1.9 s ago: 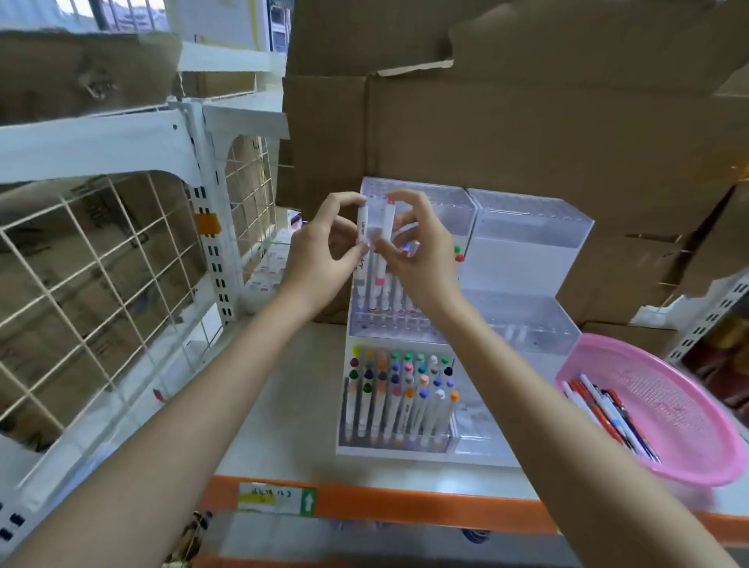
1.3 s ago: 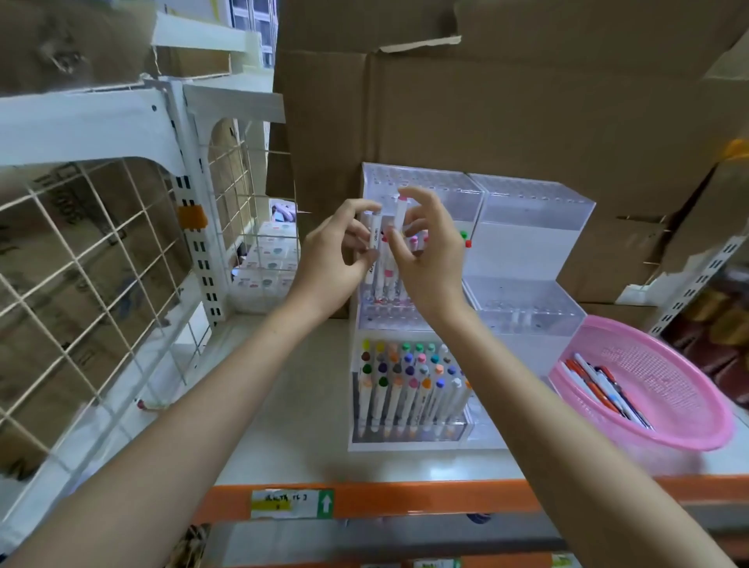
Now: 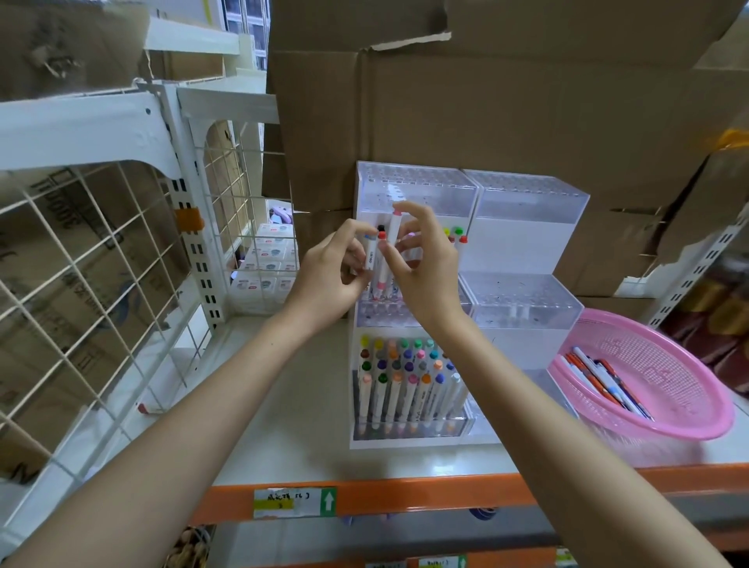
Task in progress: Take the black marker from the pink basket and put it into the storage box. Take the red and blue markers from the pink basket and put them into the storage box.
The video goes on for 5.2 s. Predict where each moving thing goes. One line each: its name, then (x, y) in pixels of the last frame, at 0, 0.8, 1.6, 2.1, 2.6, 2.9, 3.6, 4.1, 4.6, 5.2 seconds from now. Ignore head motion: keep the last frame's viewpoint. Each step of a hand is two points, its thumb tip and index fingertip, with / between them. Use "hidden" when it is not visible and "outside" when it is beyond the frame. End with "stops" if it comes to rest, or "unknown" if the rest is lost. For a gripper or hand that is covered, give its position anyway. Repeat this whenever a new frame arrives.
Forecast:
white marker with pinkish-red cap: (390, 249) (382, 267) (381, 272) stops
left hand: (371, 271)/(375, 231) (365, 281)/(370, 235) (364, 292)/(373, 228) (393, 277)/(389, 218) (495, 334)/(501, 297) (593, 363)/(597, 325) (610, 391)/(584, 366) (600, 372)/(586, 364) (617, 399)/(598, 370) (607, 397)/(603, 370)
right hand: (381, 241)/(395, 206) (377, 262)/(382, 227) (379, 260)/(385, 237) (398, 268)/(402, 234) (517, 302)/(517, 272) (603, 342)/(600, 309) (616, 379)/(615, 373) (622, 380)/(635, 386) (613, 379)/(632, 385) (617, 385)/(607, 354)

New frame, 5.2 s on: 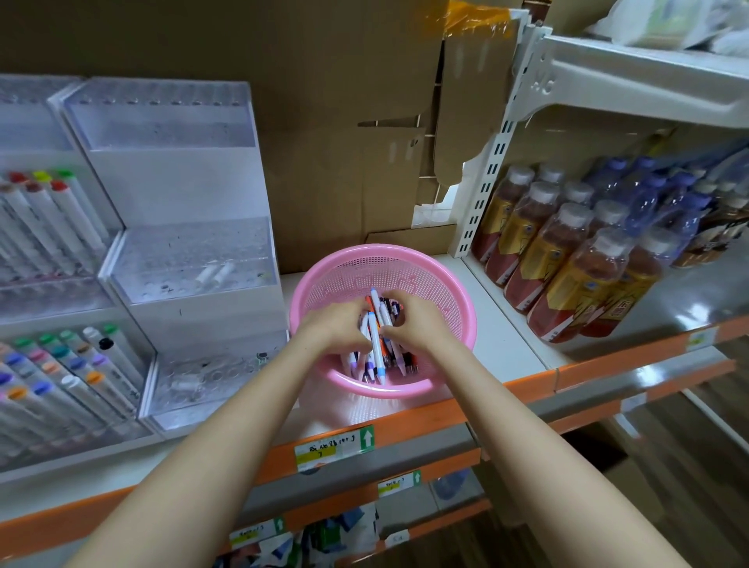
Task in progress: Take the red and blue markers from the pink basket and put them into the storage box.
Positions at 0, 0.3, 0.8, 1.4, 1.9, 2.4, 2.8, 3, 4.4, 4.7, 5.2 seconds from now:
white marker with peach cap: hidden (363, 313) (355, 282) (141, 251) outside outside outside outside outside outside outside
white marker with light purple cap: hidden (384, 315) (371, 285) (212, 238) outside outside outside outside outside stops
left hand: (366, 346)/(374, 314) (368, 322)/(373, 281) (365, 294)/(361, 239) (156, 255)/(105, 159) outside outside outside outside outside outside outside
right hand: (383, 329)/(380, 295) (382, 320)/(378, 291) (365, 284)/(364, 245) (197, 233)/(186, 179) outside outside outside outside outside outside outside

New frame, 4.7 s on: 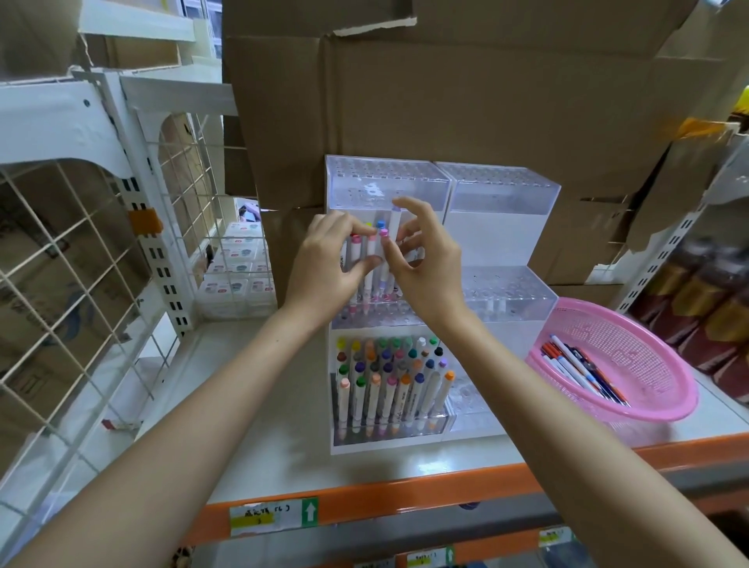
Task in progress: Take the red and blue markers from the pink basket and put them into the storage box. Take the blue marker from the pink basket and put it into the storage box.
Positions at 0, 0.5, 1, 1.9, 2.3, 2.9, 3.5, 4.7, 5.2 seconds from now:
white marker with light purple cap: (391, 244) (390, 245) (383, 255) (382, 272) stops
left hand: (378, 255)/(368, 238) (370, 260)/(366, 236) (354, 269)/(361, 233) (354, 270)/(363, 236) (363, 272)/(368, 232) (472, 281)/(462, 237) (624, 361)/(614, 329) (565, 375)/(554, 345) (567, 354)/(564, 339)
right hand: (384, 236)/(394, 203) (384, 237)/(393, 204) (379, 244)/(384, 210) (382, 248)/(384, 224) (385, 247)/(386, 234) (482, 275)/(480, 233) (618, 351)/(620, 315) (582, 371)/(604, 375) (588, 380)/(587, 362)

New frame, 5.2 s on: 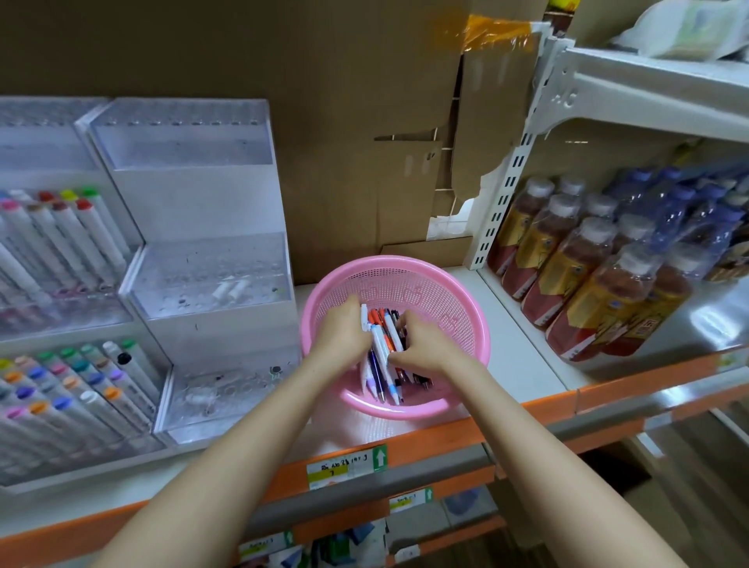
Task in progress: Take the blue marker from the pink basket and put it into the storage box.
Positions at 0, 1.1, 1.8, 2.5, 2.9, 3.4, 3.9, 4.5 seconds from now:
white marker with pale gray cap: (366, 336) (367, 280) (32, 218) outside outside outside (14, 249) (23, 259)
white marker with blue cap: (397, 342) (378, 280) (135, 220) (26, 200) (31, 205) (50, 209) (55, 211) (59, 219)
left hand: (366, 329)/(367, 311) (372, 278)/(378, 232) (44, 206)/outside outside outside outside (19, 235)/outside (28, 246)/outside
right hand: (391, 355)/(399, 333) (372, 293)/(368, 245) (115, 229)/(93, 150) outside outside (15, 210)/outside (19, 217)/(2, 142) (27, 224)/(2, 149)

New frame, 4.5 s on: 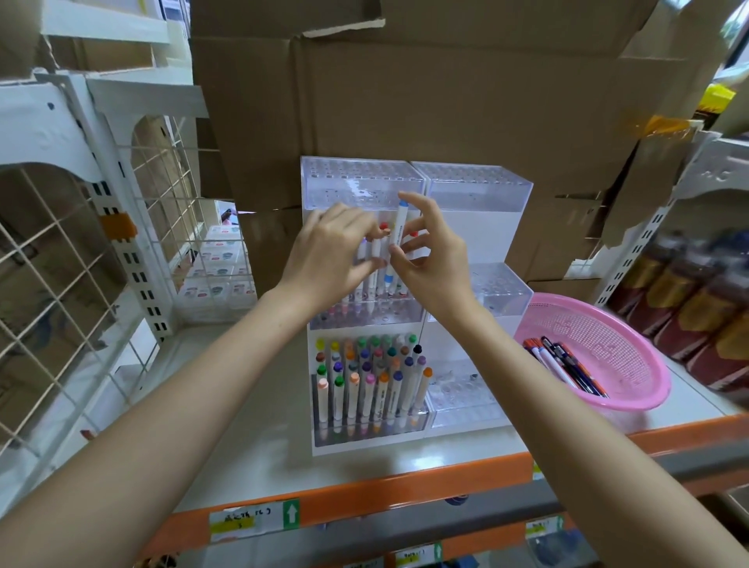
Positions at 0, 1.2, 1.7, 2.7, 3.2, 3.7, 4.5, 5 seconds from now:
white marker with blue cap: (396, 242) (385, 272) stops
white marker with sky-blue cap: hidden hidden hidden (571, 377) (571, 377) (564, 374) (571, 333) (592, 304)
white marker with black cap: hidden hidden hidden hidden hidden (573, 368) (575, 341) (602, 306)
left hand: (382, 260)/(370, 241) (358, 262)/(373, 229) (412, 269)/(414, 234) (570, 361)/(553, 337) (567, 383)/(535, 359) (571, 384)/(547, 358) (563, 329)/(573, 292) (593, 298)/(594, 258)
right hand: (390, 245)/(401, 195) (388, 243)/(387, 233) (416, 262)/(417, 229) (572, 363)/(565, 331) (552, 373)/(562, 369) (562, 377)/(564, 365) (576, 344)/(566, 307) (601, 310)/(601, 266)

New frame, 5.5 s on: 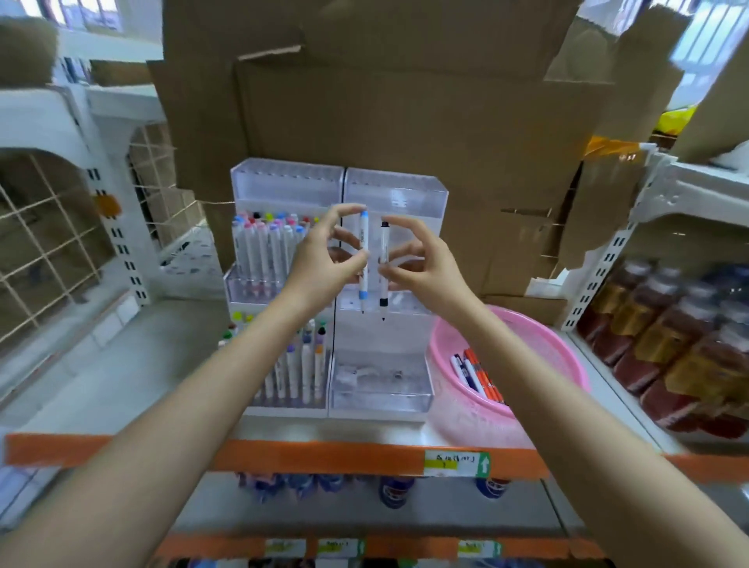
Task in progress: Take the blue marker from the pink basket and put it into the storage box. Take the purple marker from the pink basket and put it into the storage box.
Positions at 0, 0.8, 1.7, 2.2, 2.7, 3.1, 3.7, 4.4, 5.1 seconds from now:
white marker with sky-blue cap: (364, 255) (307, 223) (313, 249) (314, 262) stops
white marker with black cap: (384, 263) (324, 221) (325, 234) (327, 238) (327, 244) (325, 254) (326, 261) stops
left hand: (368, 246)/(365, 207) (313, 205)/(306, 184) (317, 223)/(315, 218) (318, 237)/(312, 233) (311, 250)/(312, 230) (303, 258)/(312, 223) (303, 258)/(312, 225) (451, 319)/(457, 294) (474, 376)/(459, 358)
right hand: (378, 265)/(382, 220) (324, 220)/(328, 180) (323, 233)/(328, 195) (321, 236)/(331, 200) (324, 244)/(329, 207) (325, 255)/(323, 220) (324, 257)/(324, 227) (463, 317)/(464, 295) (478, 373)/(490, 369)

